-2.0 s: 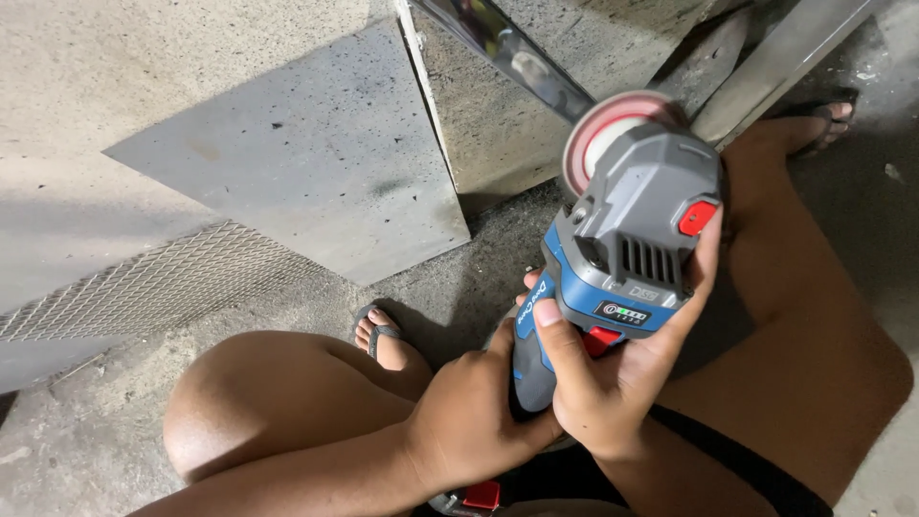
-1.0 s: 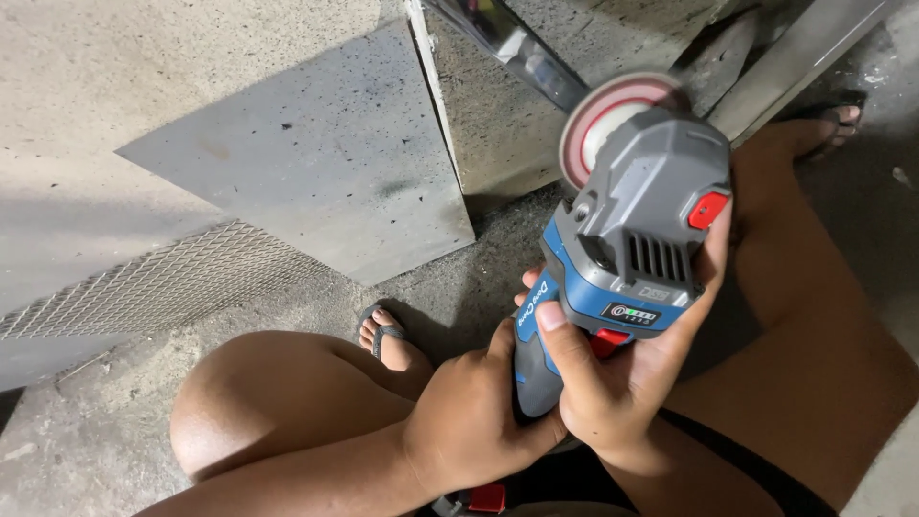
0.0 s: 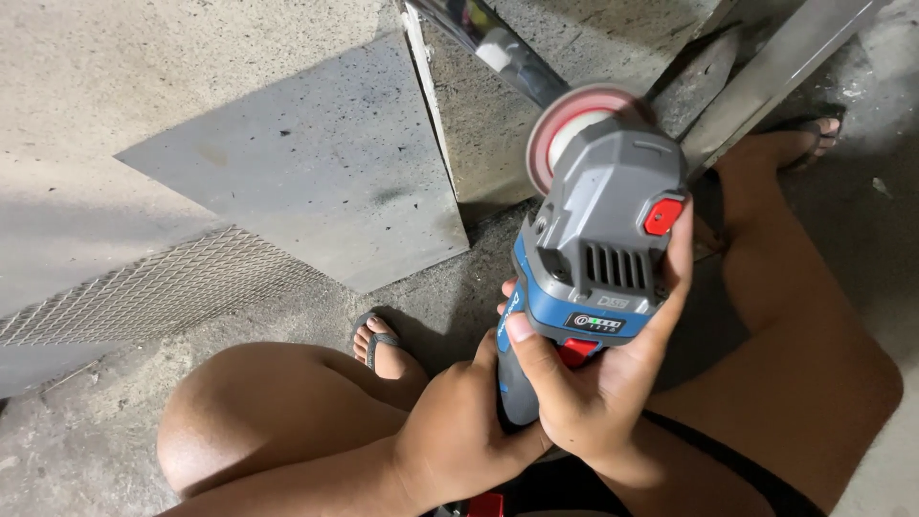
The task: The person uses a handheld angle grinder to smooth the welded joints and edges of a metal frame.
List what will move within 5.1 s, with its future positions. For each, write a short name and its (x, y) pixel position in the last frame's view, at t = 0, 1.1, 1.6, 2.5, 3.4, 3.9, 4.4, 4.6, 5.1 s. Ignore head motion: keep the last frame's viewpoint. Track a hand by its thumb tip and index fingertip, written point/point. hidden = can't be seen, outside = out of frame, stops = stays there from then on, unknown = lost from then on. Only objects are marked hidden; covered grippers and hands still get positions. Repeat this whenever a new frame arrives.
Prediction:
blue and gray angle grinder: (586, 258) (597, 245) (617, 250) (635, 273) (620, 258) (607, 236) (610, 237) (617, 245) (630, 259)
left hand: (547, 427)/(511, 367) (549, 417)/(511, 340) (561, 419)/(528, 338) (562, 432)/(535, 352) (557, 417)/(529, 332) (548, 403)/(522, 334) (544, 404)/(520, 337) (551, 406)/(524, 339) (559, 417)/(528, 342)
right hand: (526, 328)/(673, 215) (531, 317)/(683, 202) (556, 312)/(703, 214) (572, 320)/(714, 240) (542, 315)/(704, 227) (527, 305)/(696, 201) (531, 304)/(704, 200) (538, 307)/(701, 207) (554, 310)/(707, 226)

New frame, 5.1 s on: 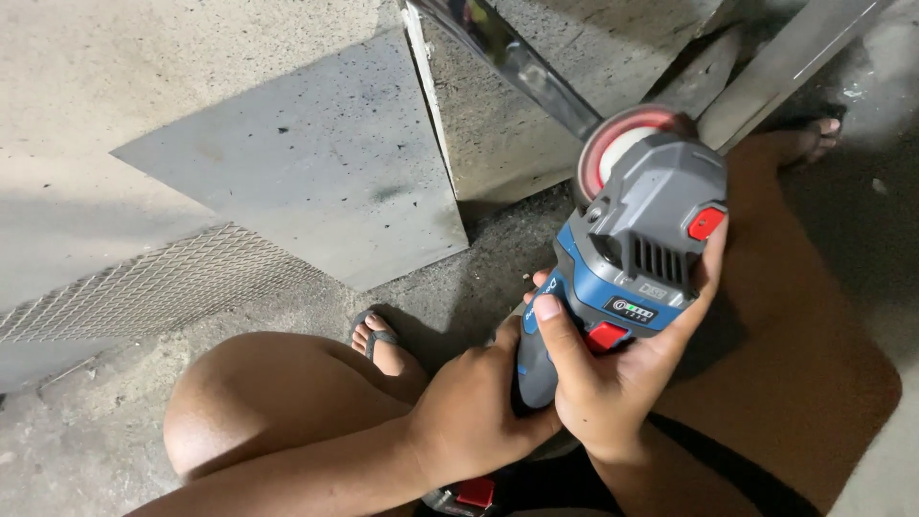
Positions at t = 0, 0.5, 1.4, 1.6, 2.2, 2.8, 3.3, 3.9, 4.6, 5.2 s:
blue and gray angle grinder: (625, 256) (594, 239) (618, 254) (621, 261) (615, 248) (598, 236) (583, 217) (611, 241) (595, 230) (595, 234)
left hand: (555, 414)/(523, 339) (534, 410)/(509, 333) (546, 437)/(536, 363) (543, 438)/(545, 370) (541, 430)/(540, 358) (537, 415)/(527, 350) (532, 402)/(520, 326) (543, 418)/(533, 343) (536, 398)/(524, 329) (538, 400)/(525, 334)
right hand: (549, 308)/(701, 222) (515, 304)/(678, 202) (600, 336)/(704, 231) (614, 338)/(619, 233) (627, 306)/(574, 239) (599, 303)/(563, 221) (579, 295)/(540, 213) (618, 295)/(579, 223) (587, 297)/(569, 210) (592, 301)/(566, 218)

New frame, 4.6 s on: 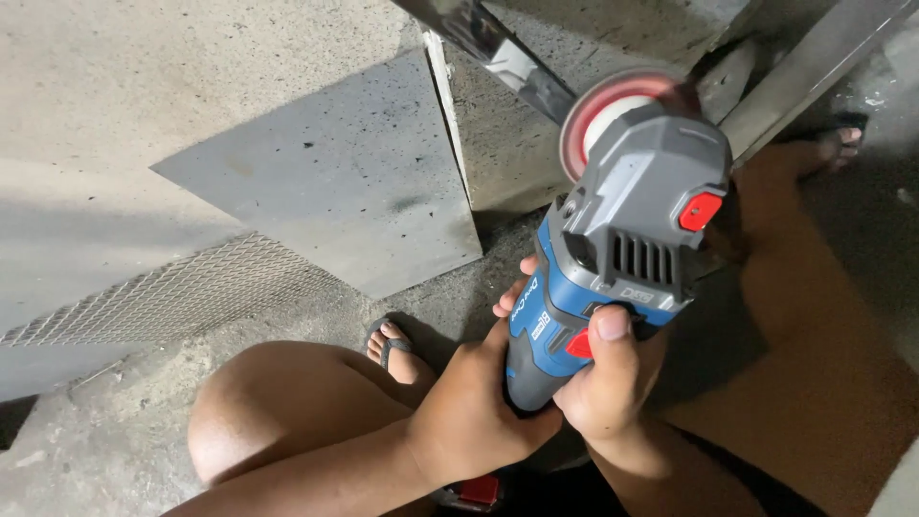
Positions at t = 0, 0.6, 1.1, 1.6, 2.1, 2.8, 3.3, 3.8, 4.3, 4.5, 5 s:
blue and gray angle grinder: (610, 250) (610, 254) (616, 265) (608, 239) (611, 246) (623, 264) (636, 268) (632, 263) (615, 260) (624, 266) (631, 271)
left hand: (548, 413)/(537, 344) (551, 415)/(538, 349) (549, 421)/(546, 352) (552, 410)/(539, 336) (551, 410)/(539, 344) (554, 417)/(545, 351) (551, 422)/(552, 345) (552, 422)/(547, 351) (554, 418)/(544, 352) (557, 426)/(550, 355) (556, 428)/(554, 353)
right hand: (603, 317)/(585, 230) (607, 320)/(581, 238) (622, 317)/(590, 245) (607, 310)/(587, 227) (611, 314)/(586, 229) (631, 314)/(607, 238) (656, 323)/(603, 253) (645, 318)/(602, 249) (618, 325)/(603, 235) (637, 323)/(600, 249) (643, 322)/(610, 257)

